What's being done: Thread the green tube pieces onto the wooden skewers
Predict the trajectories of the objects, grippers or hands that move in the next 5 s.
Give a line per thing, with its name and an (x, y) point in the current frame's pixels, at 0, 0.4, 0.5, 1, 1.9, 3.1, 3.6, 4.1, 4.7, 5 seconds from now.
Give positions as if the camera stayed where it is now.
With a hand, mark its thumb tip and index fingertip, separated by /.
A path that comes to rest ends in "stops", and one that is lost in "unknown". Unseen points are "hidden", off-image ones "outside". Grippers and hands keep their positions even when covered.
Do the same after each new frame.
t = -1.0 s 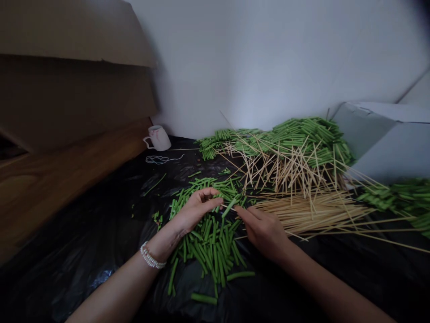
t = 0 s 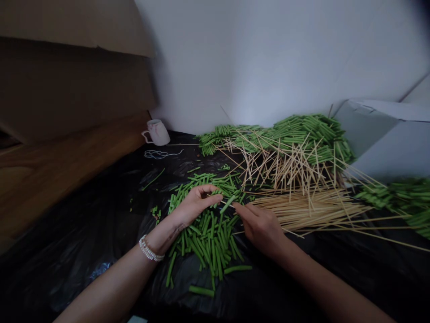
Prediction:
wooden skewer with several green pieces: (230, 205) (230, 205) (230, 205) (229, 206) (229, 207) (228, 207) (227, 209) (235, 207) (234, 209) (234, 190)
left hand: (223, 197)/(222, 196) (224, 198)/(222, 196) (224, 198)/(221, 196) (226, 199)/(222, 198) (227, 203)/(225, 201) (227, 213)/(228, 204) (228, 214)/(225, 207) (228, 204)/(228, 203) (230, 209)/(233, 206) (213, 184)/(211, 184)
right hand: (244, 214)/(232, 205) (244, 214)/(232, 206) (244, 214)/(232, 206) (243, 216)/(231, 207) (245, 216)/(232, 207) (242, 216)/(229, 208) (241, 218)/(228, 210) (242, 212)/(234, 208) (235, 211)/(232, 217) (254, 198)/(243, 193)

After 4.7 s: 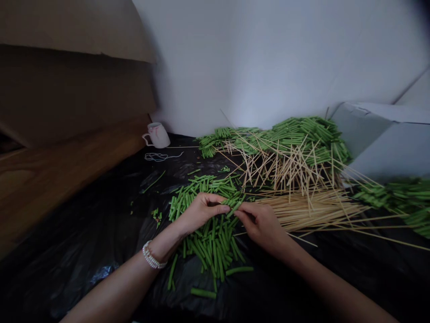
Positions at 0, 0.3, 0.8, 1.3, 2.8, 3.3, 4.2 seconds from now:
wooden skewer with several green pieces: (235, 211) (234, 192) (275, 142) hidden hidden hidden hidden
black plastic sheet: (157, 229) (157, 229) (157, 229) (157, 229) (157, 229) (282, 273) (276, 266)
left hand: (231, 210)/(234, 207) (213, 186)/(212, 186) (197, 171)/(200, 165) (204, 177)/(207, 176) (203, 179)/(206, 177) (205, 179)/(206, 177) (200, 176)/(202, 174)
right hand: (236, 213)/(233, 219) (254, 200)/(244, 195) (277, 176)/(272, 179) (273, 175)/(266, 178) (364, 299)/(349, 271) (373, 298)/(367, 294) (386, 275)/(385, 278)

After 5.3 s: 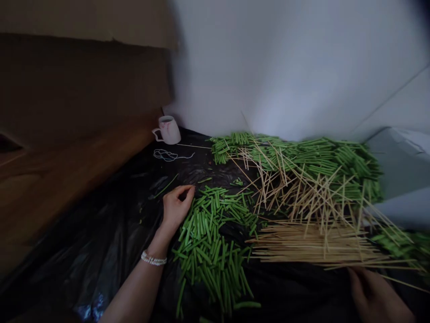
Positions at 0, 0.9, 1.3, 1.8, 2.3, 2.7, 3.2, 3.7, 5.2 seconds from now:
black plastic sheet: (249, 269) (254, 302) (246, 286) (241, 278) (246, 274) (243, 263) (247, 288) (252, 278) (265, 287)
bundle of bare wooden skewers: (309, 244) (309, 244) (309, 244) (309, 244) (309, 244) (309, 244) (309, 244) (320, 244) (309, 234)
left hand: (193, 192)/(196, 190) (179, 210)/(181, 203) (160, 204)/(165, 196) (126, 203)/(128, 197) (126, 199)/(128, 197) (130, 187)/(128, 184) (166, 186)/(167, 181) (282, 252)/(288, 221) (224, 237)/(228, 221)
right hand: (350, 275)/(348, 270) (295, 296)/(283, 278) (241, 240)/(240, 239) (236, 237)/(236, 236) (240, 222)/(239, 225) (248, 203)/(243, 204) (281, 251)/(268, 242) (310, 280)/(301, 277) (311, 261)/(296, 248)

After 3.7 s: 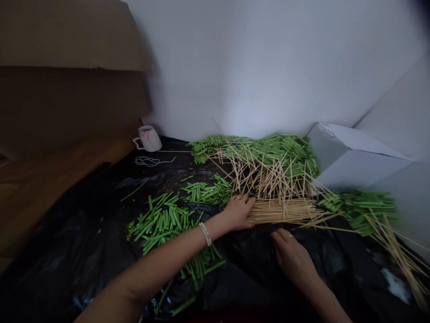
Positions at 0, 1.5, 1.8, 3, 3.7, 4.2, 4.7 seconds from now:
black plastic sheet: (232, 251) (236, 246) (222, 258) stops
heap of loose green tube pieces: (175, 235) (175, 235) (190, 247) (167, 240) (164, 243) (176, 242) (178, 236)
left hand: (254, 225)/(256, 200) (201, 214)/(205, 202) (174, 242)/(170, 248) (191, 302)/(203, 280) (188, 280)/(190, 277) (191, 208)/(190, 209) (204, 204)/(204, 204)
right hand: (276, 241)/(270, 241) (273, 224)/(263, 219) (225, 236)/(223, 239) (193, 258)/(191, 231) (201, 219)/(196, 216) (234, 191)/(230, 190) (245, 207)/(243, 209)

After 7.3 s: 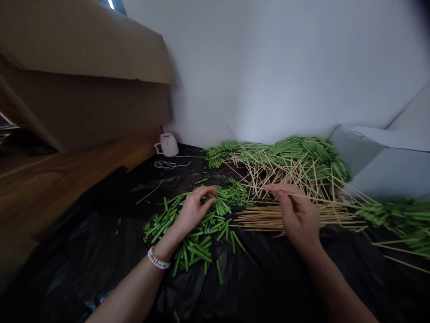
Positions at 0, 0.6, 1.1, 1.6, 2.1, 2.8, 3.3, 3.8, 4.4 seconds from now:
thin wooden skewer: (286, 192) (250, 207) (249, 213) (248, 214) (249, 216) (250, 219) (247, 222) (260, 211) (255, 213)
green tube piece: hidden hidden (213, 188) (213, 191) (213, 193) (217, 200) (228, 208) (243, 198) (239, 200)
left hand: (217, 200)/(219, 192) (220, 209)/(224, 208) (213, 193)/(214, 192) (215, 195)/(215, 192) (215, 198)/(213, 194) (218, 202)/(216, 199) (227, 212)/(226, 209) (216, 213)/(221, 212) (216, 199)/(216, 194)
right hand: (277, 195)/(265, 191) (250, 211)/(242, 202) (251, 218)/(237, 201) (250, 217)/(237, 203) (249, 219)/(236, 205) (247, 220)/(234, 207) (241, 220)/(229, 207) (257, 211)/(246, 197) (253, 214)/(242, 200)

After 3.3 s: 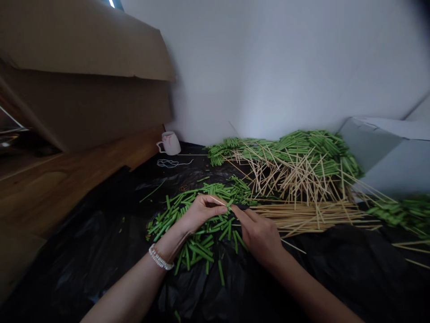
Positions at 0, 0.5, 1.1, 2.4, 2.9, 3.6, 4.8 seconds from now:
thin wooden skewer: (250, 221) (264, 209) (258, 211) (255, 216) (254, 217) (253, 220) (257, 215)
green tube piece: (229, 206) (246, 196) (241, 198) (236, 203) (236, 204) (234, 205) (237, 200)
green tube piece: hidden hidden (215, 190) (215, 193) (217, 195) (218, 196) (234, 199)
left hand: (229, 211)/(228, 208) (218, 211)/(223, 211) (217, 197)/(217, 192) (216, 194)/(219, 191) (218, 197)/(219, 194) (219, 198)/(218, 196) (216, 213)/(216, 214)
right hand: (244, 219)/(231, 206) (260, 210)/(248, 196) (255, 213)/(244, 198) (251, 216)/(239, 203) (249, 217)/(237, 205) (247, 219)/(236, 207) (252, 214)/(241, 201)

